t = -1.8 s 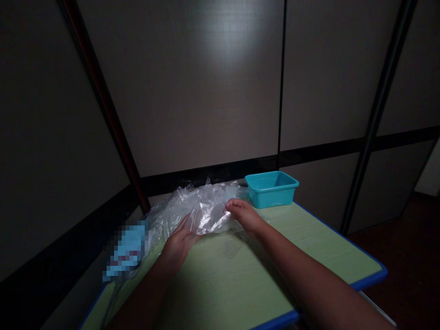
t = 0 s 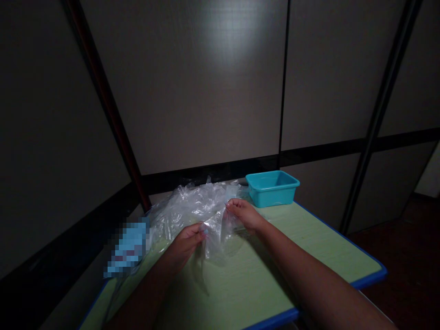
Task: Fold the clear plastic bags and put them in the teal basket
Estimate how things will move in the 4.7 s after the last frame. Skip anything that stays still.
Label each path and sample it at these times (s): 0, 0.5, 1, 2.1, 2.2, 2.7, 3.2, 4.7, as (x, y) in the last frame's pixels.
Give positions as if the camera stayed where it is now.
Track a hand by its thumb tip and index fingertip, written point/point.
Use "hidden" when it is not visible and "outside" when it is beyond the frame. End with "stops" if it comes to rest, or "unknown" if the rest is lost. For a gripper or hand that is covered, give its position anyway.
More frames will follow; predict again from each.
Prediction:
clear plastic bag: (214, 235) (217, 224) (213, 216) (219, 223) (218, 222) (215, 216) (212, 221) (205, 226)
left hand: (208, 233)/(211, 231) (202, 222)/(202, 227) (191, 215)/(188, 221) (217, 247)/(217, 227) (213, 240)/(215, 229) (198, 218)/(203, 219) (206, 222)/(213, 209) (193, 222)/(192, 219)
right hand: (226, 204)/(229, 212) (231, 201)/(238, 208) (236, 197)/(241, 204) (226, 205)/(225, 203) (227, 204)/(226, 202) (237, 191)/(236, 200) (211, 233)/(212, 230) (218, 221)/(216, 214)

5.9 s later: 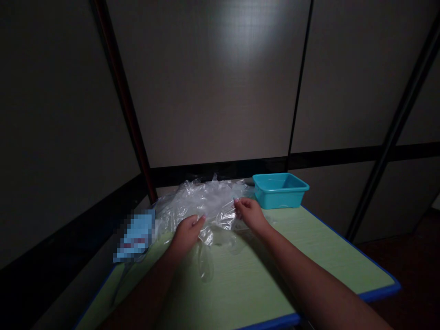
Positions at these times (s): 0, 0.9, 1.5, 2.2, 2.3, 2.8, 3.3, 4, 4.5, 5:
clear plastic bag: (217, 229) (214, 236) (215, 237) (215, 238) (216, 239) (222, 240) (219, 240) stops
left hand: (207, 217)/(200, 230) (207, 222)/(204, 224) (206, 220)/(204, 222) (205, 223)/(206, 226) (207, 225)/(209, 229) (221, 268)/(224, 230) (215, 240)/(220, 227) (211, 231)/(212, 224) (211, 243)/(199, 235) (203, 230)/(201, 235)
right hand: (234, 199)/(236, 211) (235, 199)/(234, 212) (238, 201)/(237, 216) (230, 213)/(229, 220) (231, 212)/(231, 220) (233, 209)/(230, 217) (227, 219)/(226, 233) (231, 214)/(234, 211) (234, 223)/(236, 219) (237, 221)/(240, 222)

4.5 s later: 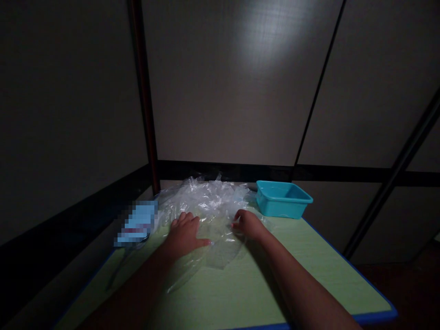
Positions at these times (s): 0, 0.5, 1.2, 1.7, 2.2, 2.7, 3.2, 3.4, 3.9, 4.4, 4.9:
clear plastic bag: (216, 242) (216, 240) (212, 239) (214, 241) (215, 242) (217, 245) (220, 246) (221, 247) (225, 253) (222, 255) (222, 250)
left hand: (209, 241)/(198, 232) (202, 228)/(199, 232) (195, 212)/(191, 221) (193, 204)/(195, 214) (199, 220)/(197, 215) (200, 216)/(202, 215) (216, 259)/(221, 236) (213, 268)/(220, 237) (215, 266)/(221, 234) (213, 243)/(214, 230) (210, 244)/(215, 232)
right hand: (233, 225)/(236, 221) (236, 223)/(239, 225) (235, 222)/(237, 225) (238, 224)/(239, 227) (239, 234)/(241, 239) (242, 232)/(250, 244) (240, 226)/(233, 218) (240, 229)/(236, 210) (241, 220)/(242, 207) (223, 246)/(222, 218) (227, 230)/(225, 219)

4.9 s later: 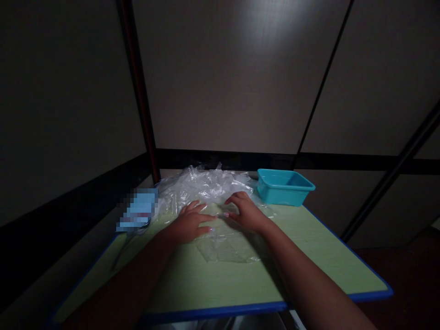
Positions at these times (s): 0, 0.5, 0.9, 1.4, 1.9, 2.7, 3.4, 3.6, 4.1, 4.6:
clear plastic bag: (223, 236) (222, 236) (223, 233) (217, 234) (217, 232) (216, 230) (221, 225) stops
left hand: (210, 230)/(215, 218) (209, 230)/(214, 217) (210, 228)/(215, 216) (209, 218)/(212, 212) (209, 216)/(212, 211) (207, 205)/(210, 206) (213, 224)/(217, 205) (213, 235)/(219, 203) (204, 222)/(217, 203) (214, 217)/(217, 206)
right hand: (227, 216)/(225, 206) (225, 248)/(220, 241) (228, 234)/(229, 232) (218, 248)/(213, 231) (207, 254)/(209, 250) (215, 250)/(212, 247) (225, 222)/(222, 221) (225, 218)/(224, 217) (226, 216)/(226, 216) (225, 223)/(226, 222)

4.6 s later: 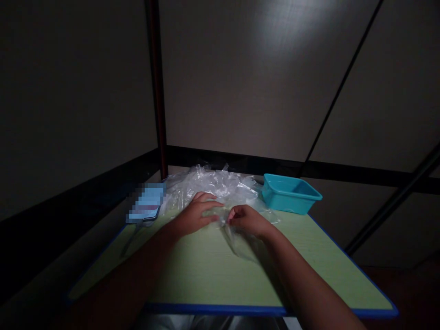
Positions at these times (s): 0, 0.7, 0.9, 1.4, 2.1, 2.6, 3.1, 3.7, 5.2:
clear plastic bag: (228, 228) (223, 230) (219, 236) (216, 236) (218, 237) (220, 238) (221, 239) (214, 241) (220, 232)
left hand: (219, 217)/(223, 206) (211, 200)/(216, 217) (209, 199)/(217, 220) (205, 191)/(217, 208) (217, 231)/(206, 227) (213, 222)/(202, 226) (213, 228)/(207, 221) (213, 222)/(207, 220) (208, 211)/(207, 200)
right hand: (230, 224)/(230, 223) (234, 219)/(231, 220) (235, 223)/(233, 222) (231, 232)/(233, 225) (232, 237)/(234, 224) (233, 237)/(234, 224) (233, 241)/(233, 224) (222, 247)/(223, 234) (239, 209)/(232, 207)

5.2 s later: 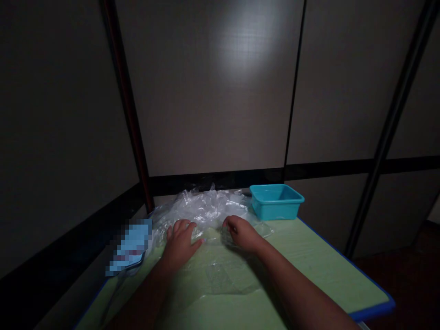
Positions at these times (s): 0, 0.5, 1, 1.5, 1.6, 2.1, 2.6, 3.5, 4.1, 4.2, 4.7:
clear plastic bag: (214, 260) (211, 261) (208, 262) (208, 262) (208, 262) (206, 264) (205, 264) (215, 259) stops
left hand: (200, 239)/(197, 227) (191, 235)/(196, 224) (188, 232)/(192, 234) (191, 245)/(193, 249) (194, 249)/(194, 252) (194, 221)/(200, 229) (198, 234)/(202, 228) (209, 257)/(212, 237) (214, 262)/(213, 232) (215, 268)/(214, 235) (212, 259)/(213, 234)
right hand: (229, 229)/(223, 229) (214, 262)/(206, 243) (211, 268)/(205, 246) (216, 248)/(214, 243) (218, 246)/(217, 242) (217, 247)/(207, 238) (208, 270)/(203, 240) (227, 226)/(225, 225) stops

